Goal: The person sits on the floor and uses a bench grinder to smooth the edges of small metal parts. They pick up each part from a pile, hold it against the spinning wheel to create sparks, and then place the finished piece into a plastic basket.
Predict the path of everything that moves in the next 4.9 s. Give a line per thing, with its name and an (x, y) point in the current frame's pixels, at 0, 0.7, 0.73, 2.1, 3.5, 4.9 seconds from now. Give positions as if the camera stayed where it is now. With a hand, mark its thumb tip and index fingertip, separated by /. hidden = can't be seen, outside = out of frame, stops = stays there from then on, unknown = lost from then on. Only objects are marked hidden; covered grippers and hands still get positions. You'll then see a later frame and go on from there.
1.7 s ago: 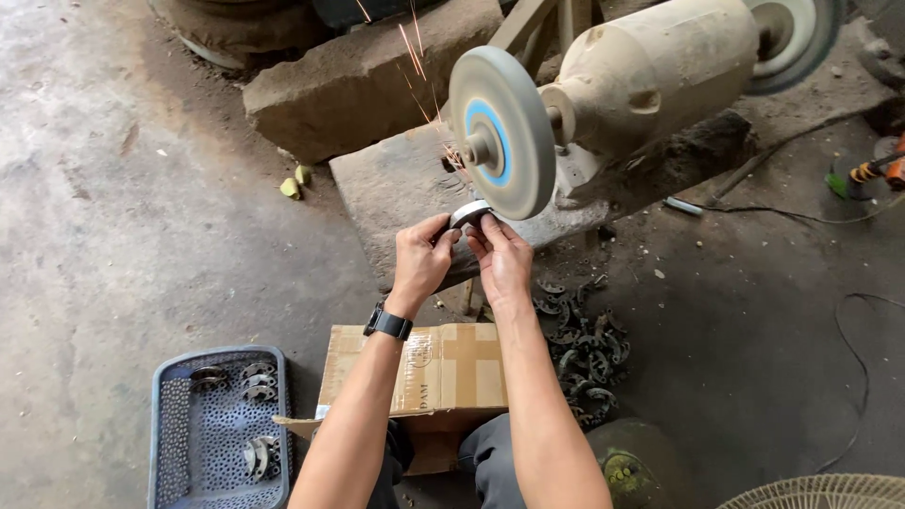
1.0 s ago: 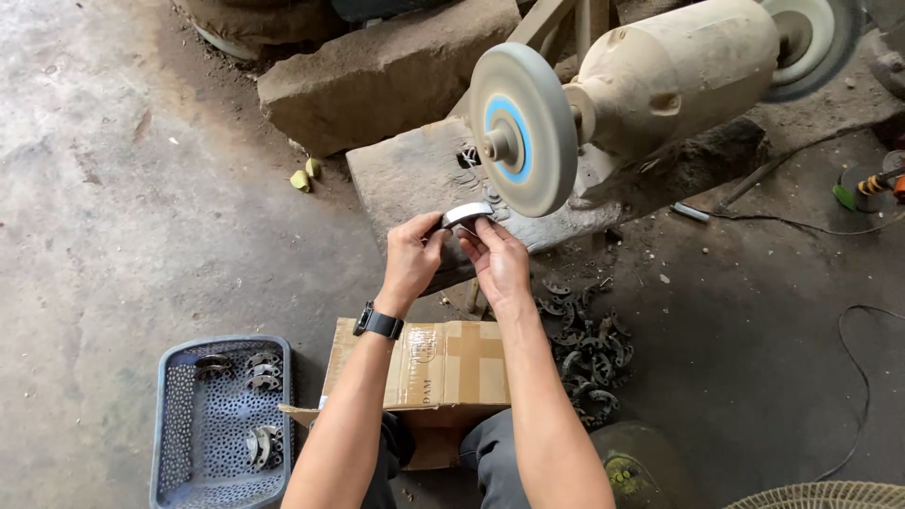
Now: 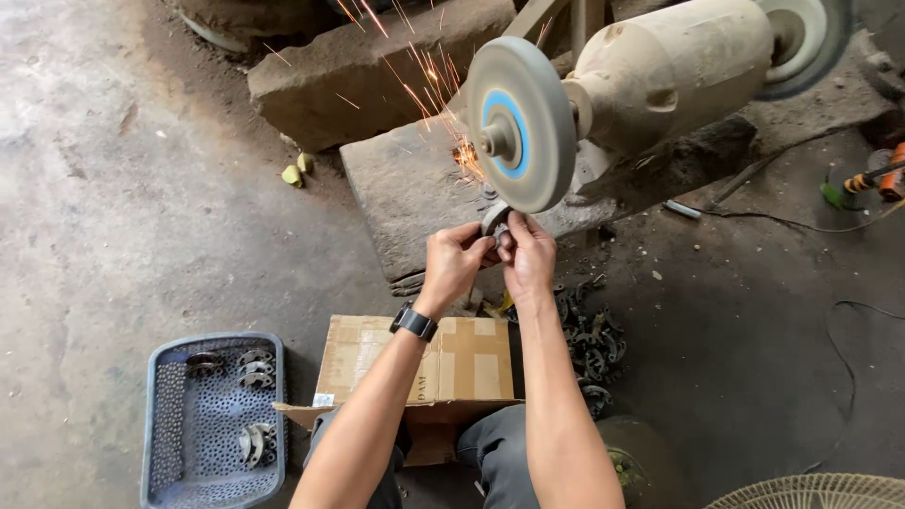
curved metal brake shoe: (493, 218) (465, 220) (466, 220) (498, 217) (482, 210) (466, 210)
left hand: (491, 237)/(491, 241) (445, 239)/(443, 223) (447, 240)/(445, 223) (494, 233)/(492, 236) (470, 232)/(471, 228) (444, 229)/(442, 212)
right hand: (516, 211)/(509, 210) (482, 222)/(473, 217) (483, 223)/(475, 218) (524, 210)/(520, 201) (504, 206)/(496, 200) (480, 217)/(473, 209)

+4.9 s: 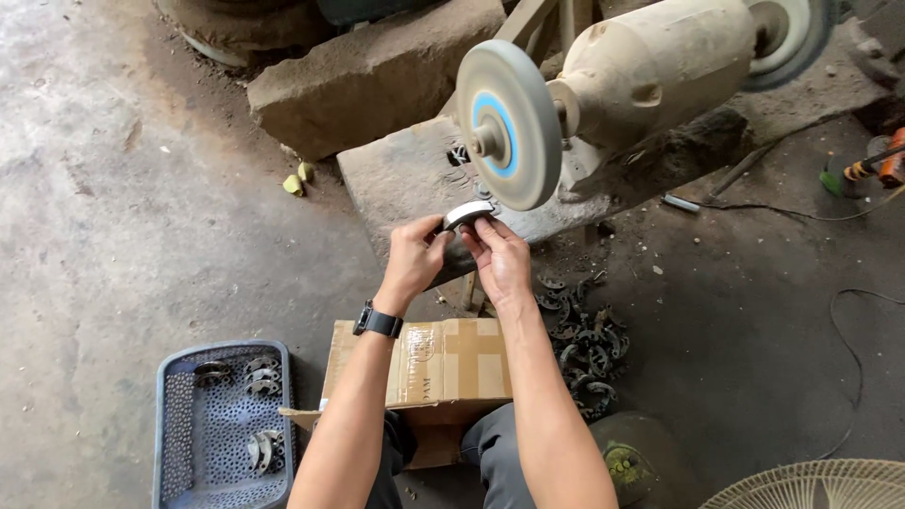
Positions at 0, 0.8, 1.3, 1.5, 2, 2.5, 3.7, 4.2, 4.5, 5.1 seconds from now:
curved metal brake shoe: (468, 213) (470, 209) (499, 221) (509, 222) (490, 213) (479, 218) (483, 211) (446, 220) (398, 284) (364, 403)
left hand: (447, 233)/(445, 216) (449, 227)/(448, 212) (481, 222)/(481, 226) (491, 218)/(491, 225) (481, 222)/(482, 228) (472, 238)/(479, 241) (462, 226)/(465, 206) (421, 238)/(418, 223) (392, 331)/(393, 303) (369, 449)/(359, 422)
right hand: (482, 220)/(476, 213) (487, 215)/(480, 209) (513, 231)/(504, 227) (521, 229)/(512, 226) (509, 216)/(505, 212) (495, 214)/(489, 212) (504, 219)/(498, 210) (466, 220)/(461, 213) (414, 261)/(403, 267) (379, 383)/(366, 379)

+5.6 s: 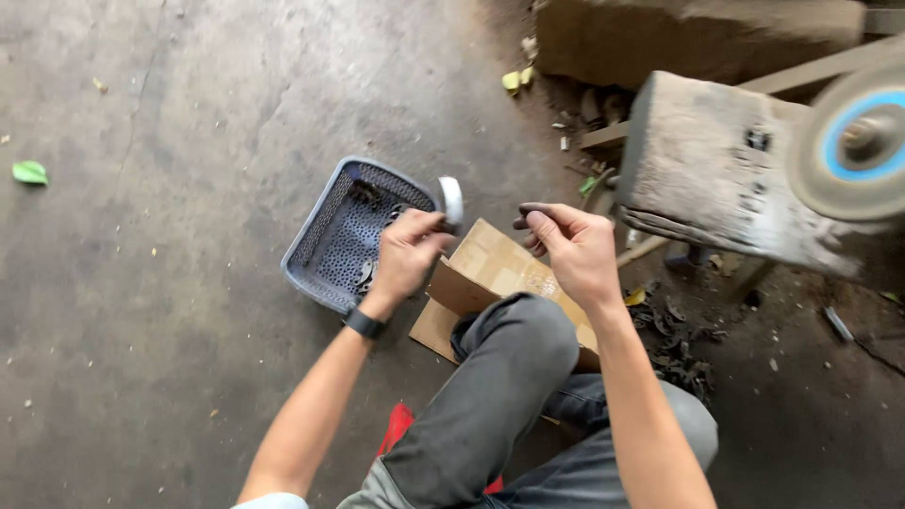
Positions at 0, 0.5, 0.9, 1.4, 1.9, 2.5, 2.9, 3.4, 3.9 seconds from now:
curved metal brake shoe: (450, 202) (378, 226) (344, 257) stops
curved metal brake shoe: hidden hidden hidden hidden hidden hidden (635, 403) (626, 397) (645, 440)
left hand: (446, 239)/(450, 222) (374, 240)/(373, 233) (370, 237)/(376, 230) (431, 251)/(435, 233) (686, 340)/(697, 320) (776, 463)/(784, 441) (763, 459)/(778, 438) (736, 448)/(751, 424) (736, 440)/(749, 416)
right hand: (532, 215)/(522, 207) (474, 193)/(469, 187) (461, 202)/(457, 198) (511, 256)/(505, 248) (672, 322)/(659, 316) (645, 431)/(643, 432) (609, 400)/(614, 403) (621, 398)/(627, 407) (649, 429)/(642, 440)

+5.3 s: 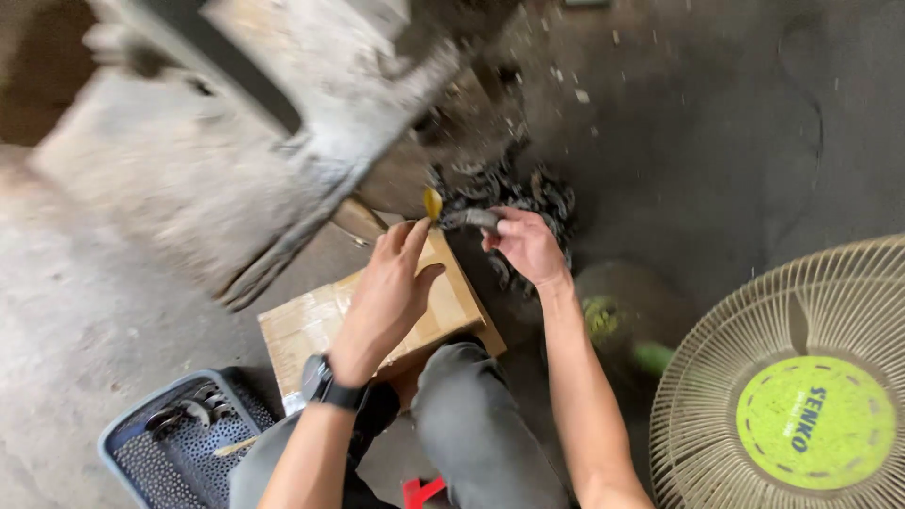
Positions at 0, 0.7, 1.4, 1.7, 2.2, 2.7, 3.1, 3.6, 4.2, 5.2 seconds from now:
curved metal brake shoe: (474, 219) (332, 172) (294, 173) (305, 171) (307, 173) (318, 171) (330, 166) (336, 169) (294, 177) (296, 173)
left hand: (437, 267)/(431, 225) (289, 207)/(295, 199) (260, 196)/(255, 190) (263, 189)/(263, 185) (265, 192)/(260, 178) (297, 192)/(300, 191) (311, 184)/(314, 172) (313, 184)/(318, 174) (258, 216)/(252, 193) (271, 199)/(264, 181)
right hand: (505, 223)/(487, 215) (362, 168)/(354, 162) (336, 168)/(329, 163) (341, 168)/(334, 160) (340, 166)/(331, 159) (341, 154)/(334, 144) (356, 141)/(348, 133) (363, 147)/(355, 135) (316, 176)/(304, 167) (327, 166)/(314, 163)

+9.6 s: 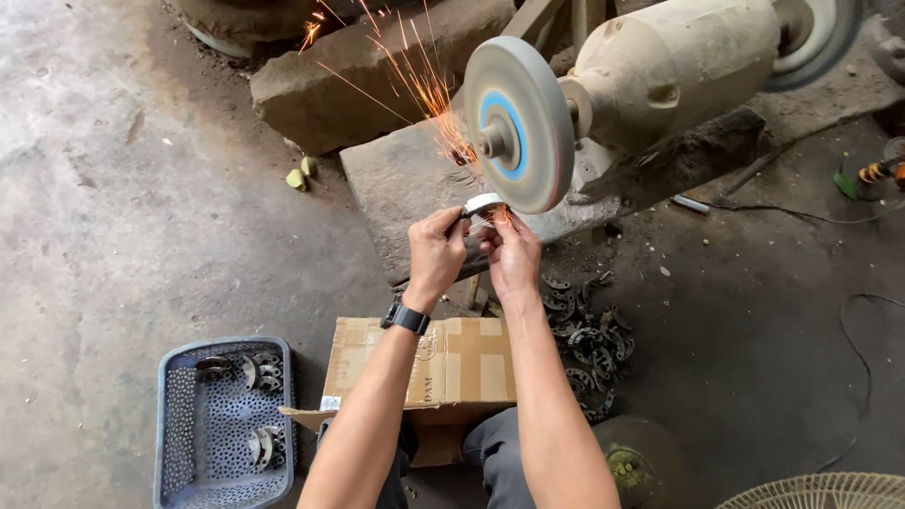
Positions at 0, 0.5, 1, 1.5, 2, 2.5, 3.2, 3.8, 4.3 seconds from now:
curved metal brake shoe: (482, 205) (462, 211) (480, 207) (475, 208) (480, 206) (472, 207) (501, 218) (523, 219) (496, 213)
left hand: (464, 221)/(465, 208) (433, 227)/(438, 211) (462, 229)/(462, 219) (460, 226)/(460, 215) (462, 222)/(460, 213) (447, 224)/(449, 212) (490, 230)/(490, 234) (511, 226)/(510, 216) (471, 231)/(471, 217)
right hand: (499, 212)/(493, 205) (476, 217)/(468, 211) (495, 211)/(487, 204) (493, 211)/(485, 204) (495, 209)/(488, 203) (488, 214)/(478, 208) (527, 211)/(521, 205) (547, 208)/(541, 204) (509, 217)/(502, 211)

